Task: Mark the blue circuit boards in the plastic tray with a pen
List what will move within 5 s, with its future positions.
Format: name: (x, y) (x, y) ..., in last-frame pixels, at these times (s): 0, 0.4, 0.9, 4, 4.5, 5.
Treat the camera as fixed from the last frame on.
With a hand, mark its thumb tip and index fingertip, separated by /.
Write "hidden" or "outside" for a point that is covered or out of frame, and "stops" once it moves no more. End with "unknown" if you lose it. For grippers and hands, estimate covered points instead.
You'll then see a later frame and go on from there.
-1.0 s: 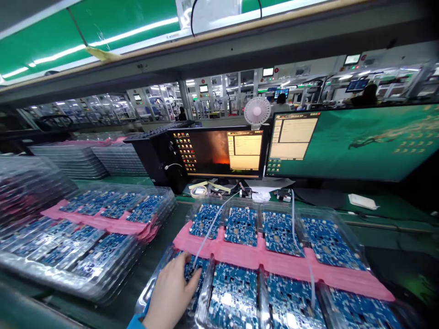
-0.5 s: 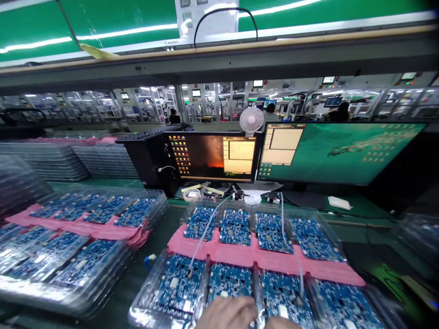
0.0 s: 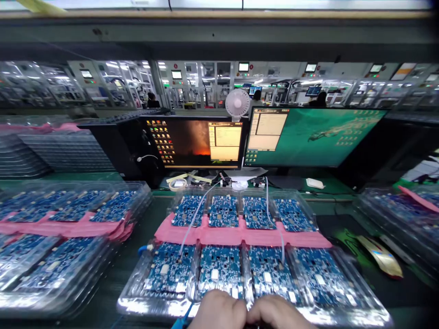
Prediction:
black marker pen: hidden (327, 309) (309, 310) hidden hidden (247, 280)
white test cable: (273, 222) (273, 222) (273, 222) (272, 221) (273, 219) (265, 196)
left hand: (251, 322)/(237, 326) (249, 318)/(248, 309) (248, 315)/(251, 307) unknown

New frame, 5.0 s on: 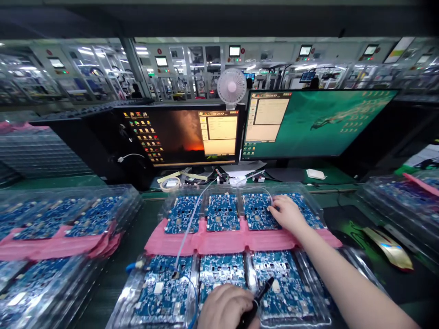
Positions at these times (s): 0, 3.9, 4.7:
black marker pen: (256, 302) outside (170, 310)
white test cable: (266, 193) (260, 203) (260, 203)
left hand: (250, 313)/(251, 312) outside outside
right hand: (270, 204)/(273, 210) (242, 325)/(236, 325) (155, 308)/(155, 321)

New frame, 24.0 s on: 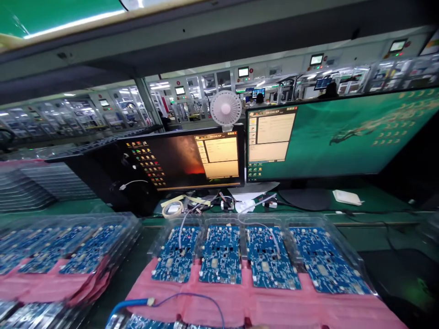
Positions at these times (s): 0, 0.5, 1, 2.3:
black marker pen: hidden hidden outside (303, 281)

